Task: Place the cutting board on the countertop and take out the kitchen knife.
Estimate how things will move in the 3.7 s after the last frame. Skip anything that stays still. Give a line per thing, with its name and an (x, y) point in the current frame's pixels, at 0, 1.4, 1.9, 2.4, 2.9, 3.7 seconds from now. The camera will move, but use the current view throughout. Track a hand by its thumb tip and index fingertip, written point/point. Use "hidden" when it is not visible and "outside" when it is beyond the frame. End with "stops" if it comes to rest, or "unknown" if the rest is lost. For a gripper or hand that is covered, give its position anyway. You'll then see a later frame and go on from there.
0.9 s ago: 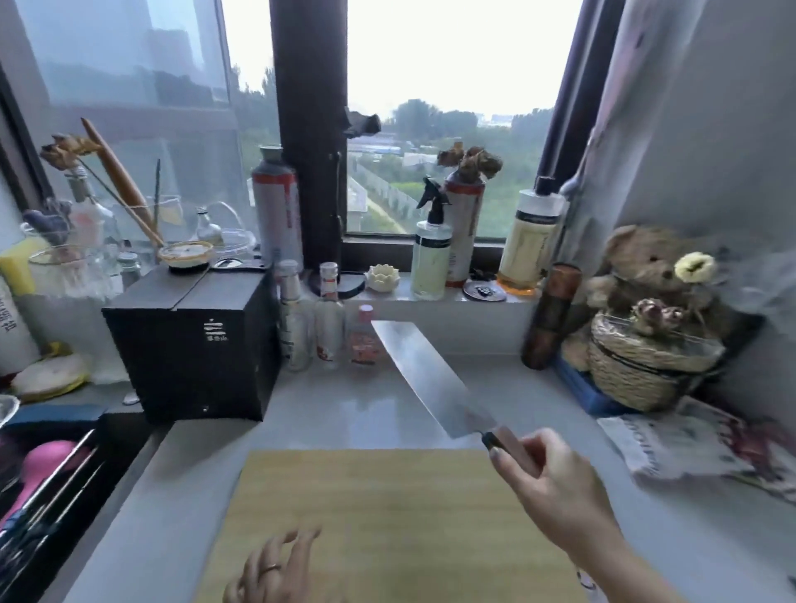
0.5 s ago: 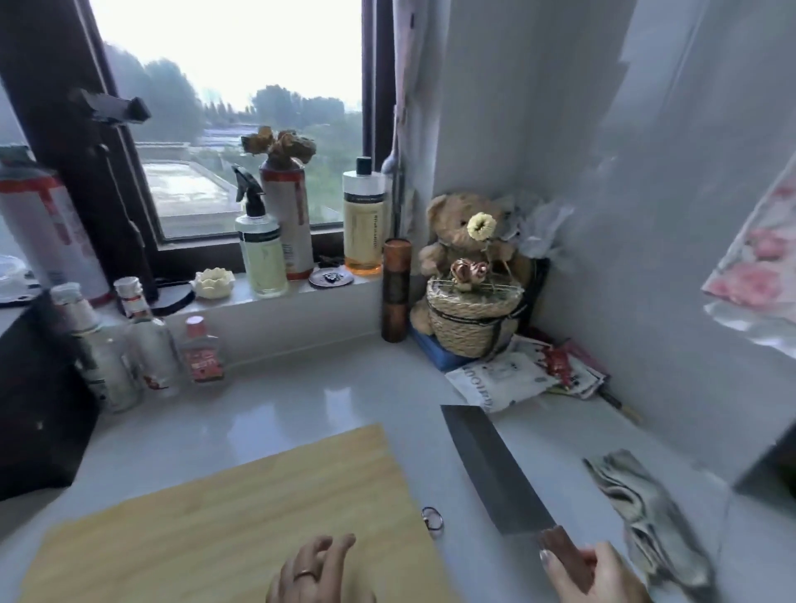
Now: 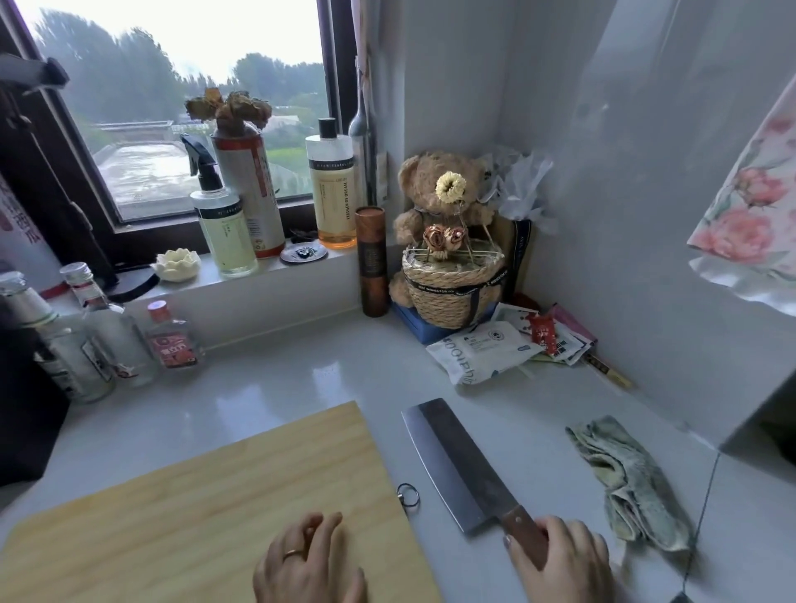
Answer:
cleaver with wooden handle: (466, 477) outside hidden hidden hidden hidden
left hand: (364, 584)/(348, 540) outside unknown

